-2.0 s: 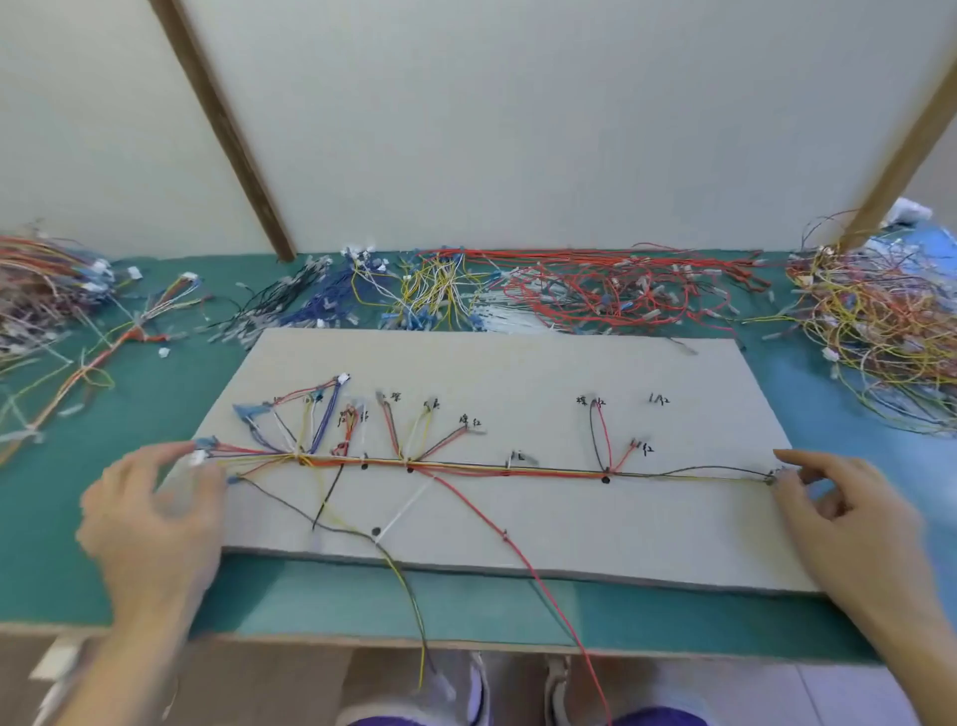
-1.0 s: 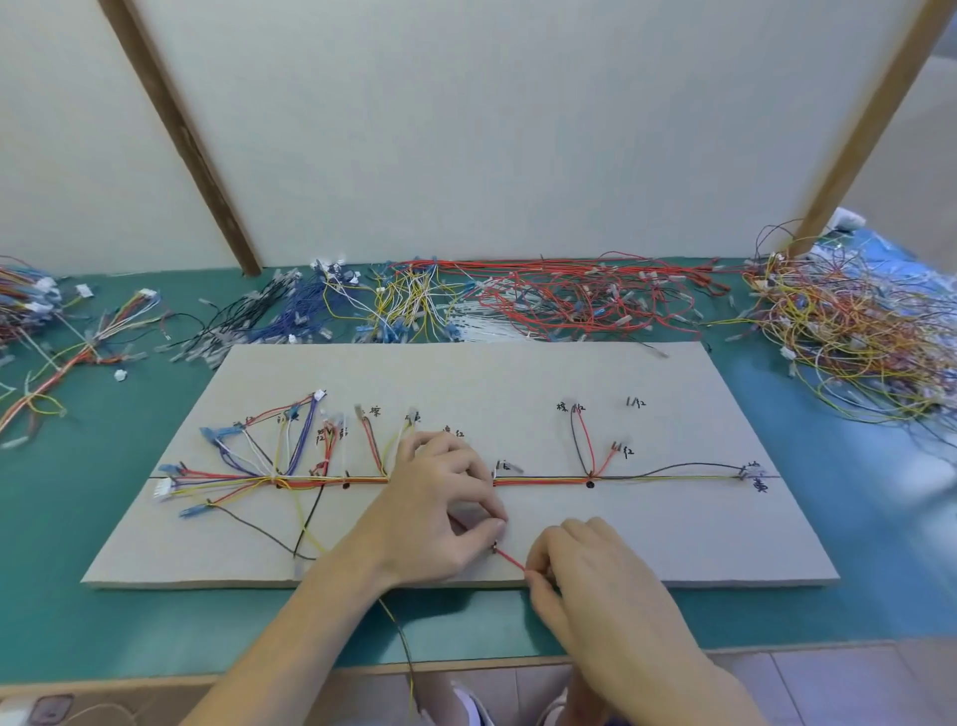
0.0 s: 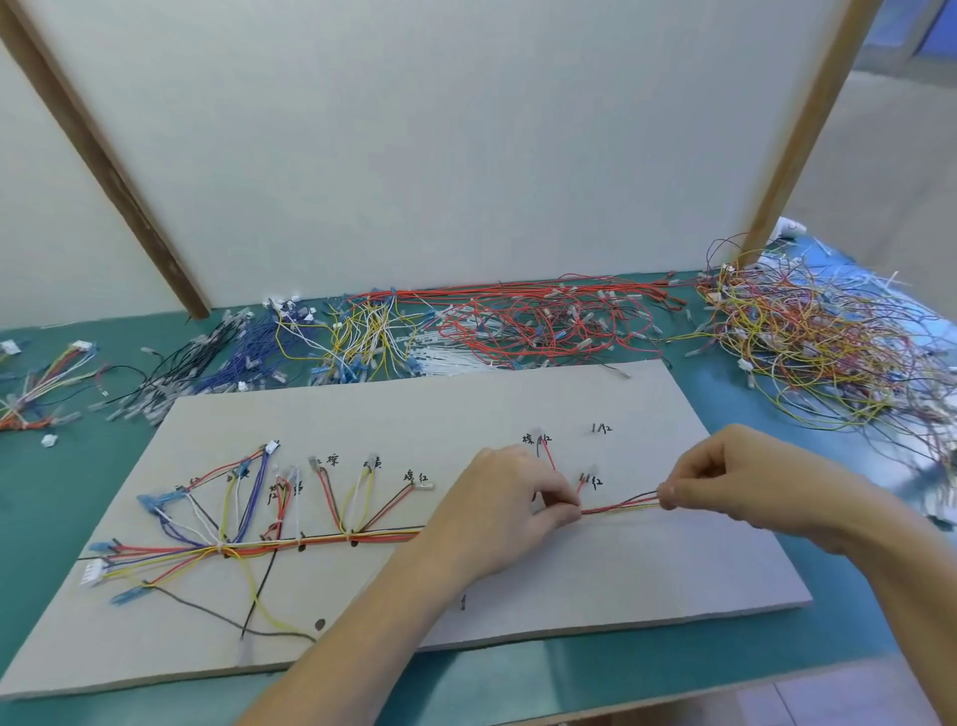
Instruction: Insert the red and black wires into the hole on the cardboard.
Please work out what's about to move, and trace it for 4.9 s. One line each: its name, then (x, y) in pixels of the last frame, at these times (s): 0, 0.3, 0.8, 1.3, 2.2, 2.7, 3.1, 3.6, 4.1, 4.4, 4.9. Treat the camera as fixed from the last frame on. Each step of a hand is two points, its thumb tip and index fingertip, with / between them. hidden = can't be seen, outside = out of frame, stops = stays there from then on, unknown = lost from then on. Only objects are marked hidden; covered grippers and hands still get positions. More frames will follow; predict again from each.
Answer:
long red wire: (591, 510) (585, 500) (570, 479) (576, 483) (580, 476) (582, 469) (582, 470) (583, 465) (575, 491) (530, 523) (530, 523)
left hand: (579, 505)/(580, 505) (575, 503)/(572, 505) (574, 498)/(575, 497) (576, 497)/(579, 493) (572, 498)/(576, 493) (576, 493)/(582, 480) (573, 496)/(584, 482) (572, 492)/(578, 478) (562, 476)/(567, 464) (556, 483)/(564, 458) (557, 482)/(565, 444)
right hand: (656, 491)/(669, 511) (642, 451)/(663, 462) (570, 417)/(584, 418) (595, 412)/(597, 418) (593, 417)/(595, 420) (594, 420)/(596, 419) (589, 424)/(595, 418) (592, 417)/(588, 420) (612, 457)/(608, 426) (636, 507)/(639, 474) (635, 517)/(655, 465)

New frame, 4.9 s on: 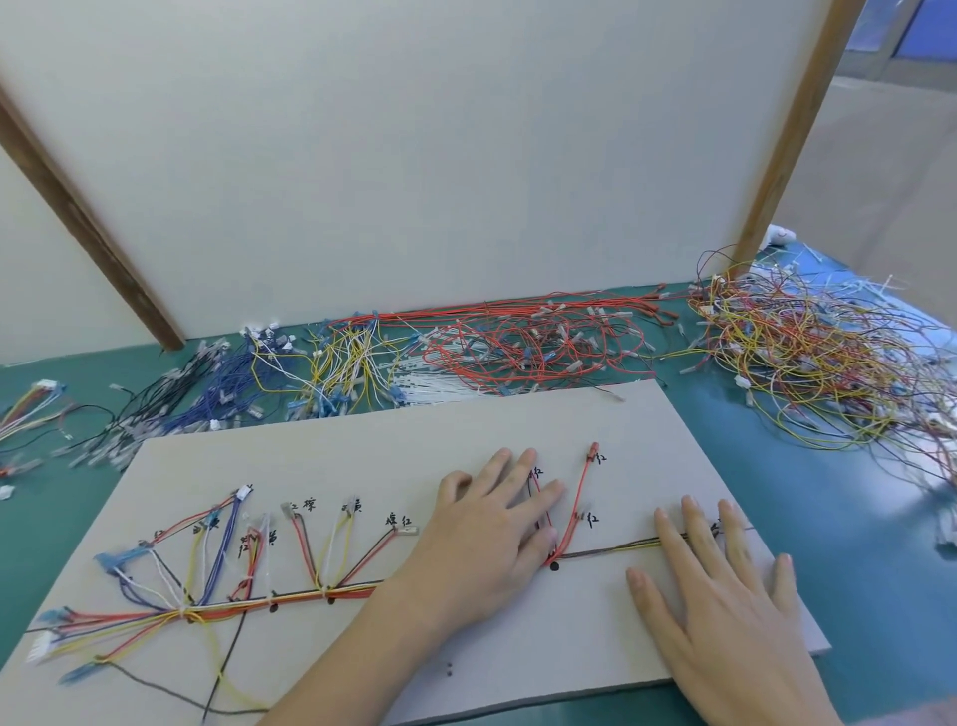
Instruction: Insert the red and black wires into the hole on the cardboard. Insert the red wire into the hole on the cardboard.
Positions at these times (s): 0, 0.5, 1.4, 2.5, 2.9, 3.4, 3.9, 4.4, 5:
white zip tie: hidden hidden hidden hidden (428, 388) (425, 346) (438, 478) (430, 488) (410, 518)
left hand: (551, 523)/(558, 478) (552, 524)/(560, 475) (545, 511)/(551, 467) (270, 578)/(268, 533) (242, 575)/(152, 517) (202, 572)/(179, 531) (435, 576)/(444, 532) (435, 585)/(432, 560) (406, 564)/(404, 552)
right hand: (635, 561)/(655, 498) (652, 559)/(673, 493) (652, 556)/(672, 491) (448, 386)/(428, 380) (443, 389)/(438, 395) (441, 350)/(433, 345) (424, 447)/(426, 461) (425, 489)/(426, 484) (409, 469)/(400, 481)

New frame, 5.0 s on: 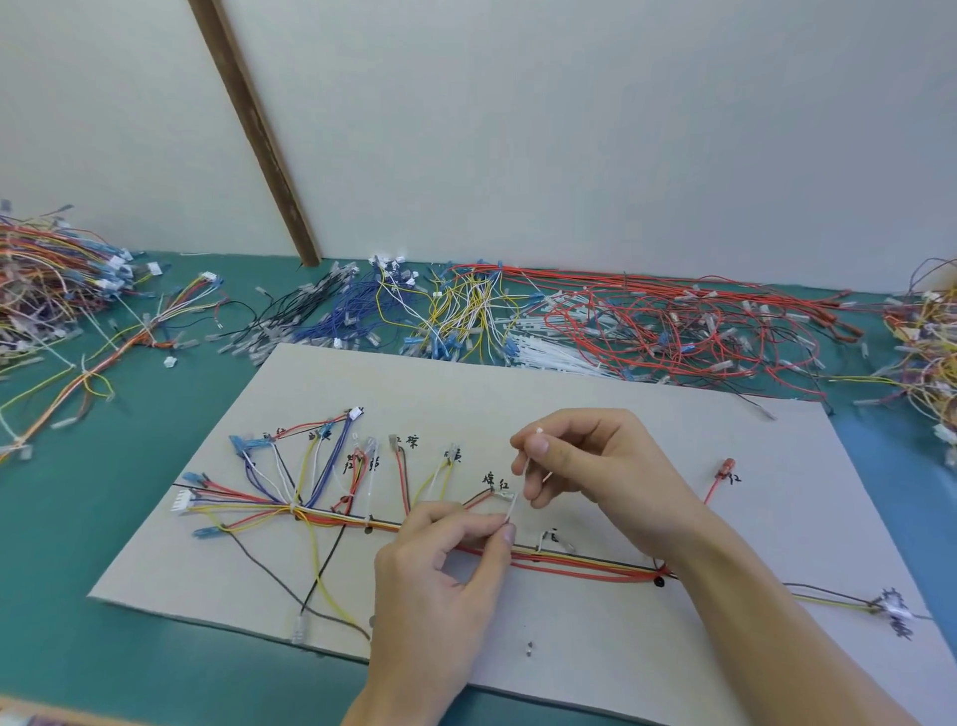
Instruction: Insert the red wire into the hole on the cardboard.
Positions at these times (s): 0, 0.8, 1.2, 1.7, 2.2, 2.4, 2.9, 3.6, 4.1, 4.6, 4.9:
white zip tie: (519, 486) (536, 497) (535, 508) (534, 510) (533, 519) (538, 536) (538, 545) stops
left hand: (504, 530)/(505, 518) (523, 566)/(529, 531) (525, 560)/(532, 545) (525, 556)/(528, 551) (527, 555)/(532, 549) (526, 554)/(529, 550) (524, 566)/(522, 560) (558, 614)/(550, 596) (551, 616)/(553, 598) (554, 613)/(545, 591) (558, 603)/(548, 579)
right hand: (530, 436)/(515, 446) (532, 450)/(527, 451) (529, 463)/(525, 459) (530, 463)/(532, 468) (523, 485)/(526, 490) (523, 500)/(531, 505) (519, 508)/(534, 521) (520, 514)/(531, 518) (513, 503)/(530, 515) (527, 506)/(519, 510) (539, 519)/(527, 524)

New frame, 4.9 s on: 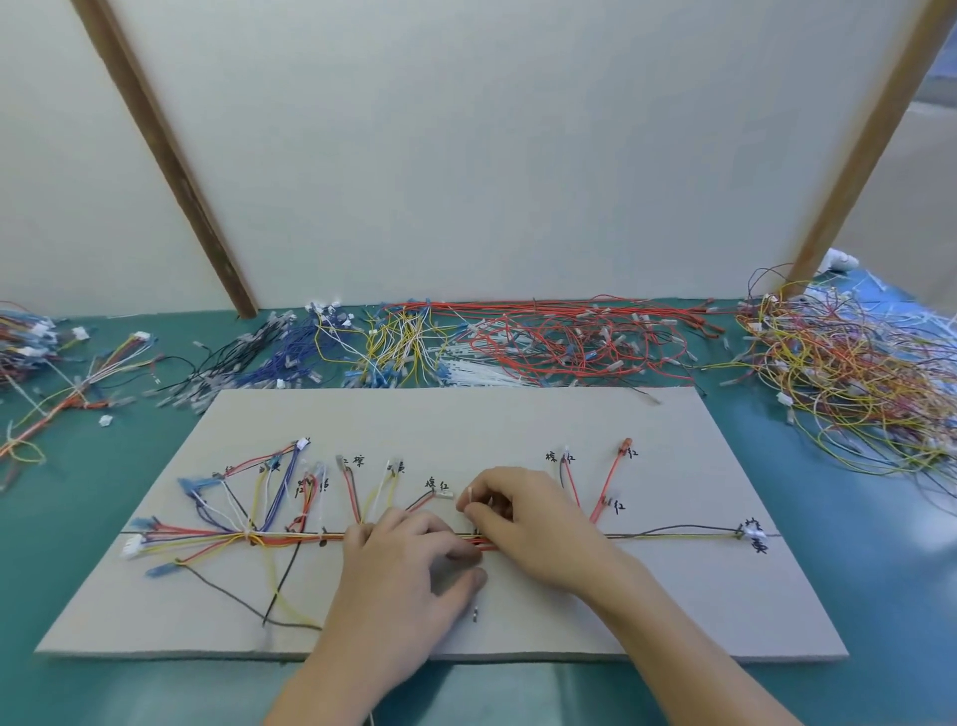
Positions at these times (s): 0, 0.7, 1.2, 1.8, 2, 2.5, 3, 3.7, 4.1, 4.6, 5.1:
white zip tie: (473, 531) (474, 522) (466, 514) (471, 522) (473, 523) (473, 523) (470, 523) (472, 522) (476, 514) (471, 527) (479, 510)
left hand: (492, 568)/(485, 555) (483, 534)/(476, 547) (474, 527)/(456, 508) (477, 530)/(471, 519) (471, 532)/(478, 511) (471, 533)/(483, 508) (468, 529)/(476, 496) (476, 520)/(477, 501) (468, 520)/(467, 533) (476, 505)/(478, 511) (477, 529)/(473, 536)
right hand: (474, 507)/(465, 513) (471, 500)/(467, 509) (474, 504)/(458, 498) (469, 500)/(466, 513) (472, 505)/(464, 514) (476, 505)/(467, 506) (475, 511)/(462, 513) (464, 506)/(470, 517) (472, 486)/(470, 494) (470, 486)/(469, 496) (490, 465)/(482, 474)

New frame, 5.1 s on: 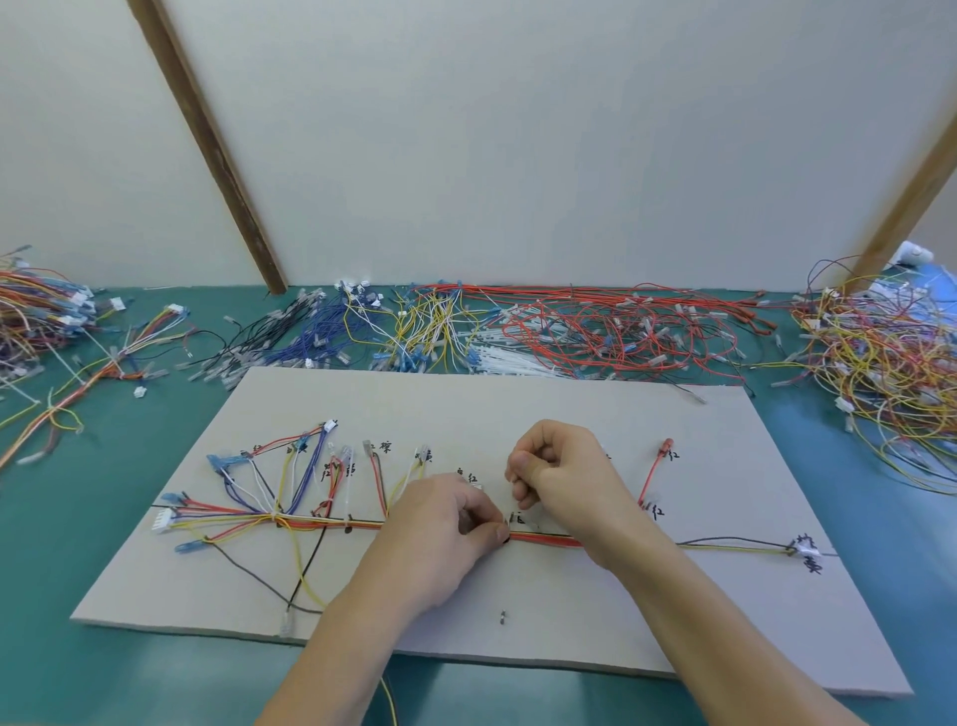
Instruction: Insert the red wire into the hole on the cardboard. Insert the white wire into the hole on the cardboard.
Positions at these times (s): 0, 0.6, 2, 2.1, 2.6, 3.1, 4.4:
white zip tie: hidden hidden (517, 318) (540, 299) (651, 461) (631, 492) (626, 491)
left hand: (507, 526)/(503, 533) (507, 528)/(501, 542) (506, 521)/(502, 538) (505, 522)/(504, 533) (508, 504)/(521, 476) (613, 520)/(626, 517) (602, 538)/(613, 522)
right hand: (522, 460)/(514, 470) (501, 459)/(499, 464) (531, 324)/(525, 328) (551, 319)/(539, 313) (653, 438)/(644, 449) (635, 475)/(631, 480) (639, 445)/(630, 441)

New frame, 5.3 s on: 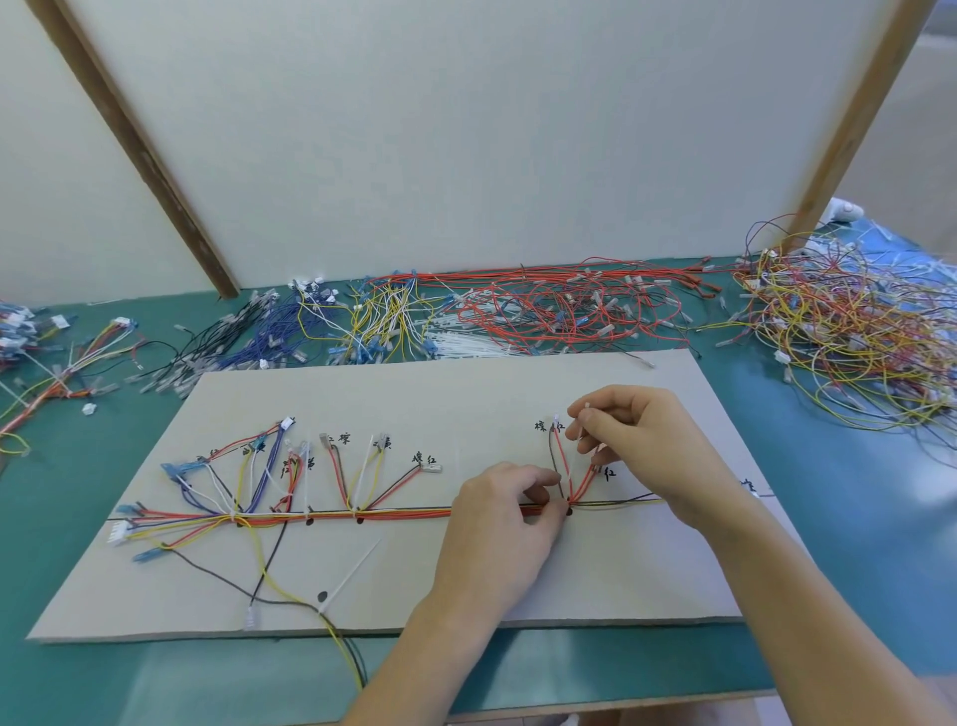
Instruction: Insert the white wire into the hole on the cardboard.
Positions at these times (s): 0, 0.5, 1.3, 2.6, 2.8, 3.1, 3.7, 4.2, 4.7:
white zip tie: (573, 457) (571, 454) (565, 469) (567, 467) (569, 464) (569, 464) (567, 476) (563, 488) (566, 488)
left hand: (560, 494)/(567, 477) (566, 484)/(570, 468) (552, 502)/(565, 503) (547, 539)/(556, 526) (546, 506)/(554, 494) (534, 485)/(537, 488) (537, 490)/(539, 483) (548, 500)/(550, 498) (593, 554)/(580, 549)
right hand: (587, 416)/(571, 418) (578, 413)/(575, 424) (564, 438)/(565, 444) (567, 425)/(568, 432) (576, 424)/(577, 416) (574, 429)/(573, 421) (559, 447)/(557, 442) (557, 466)/(562, 471) (558, 467)/(565, 471)

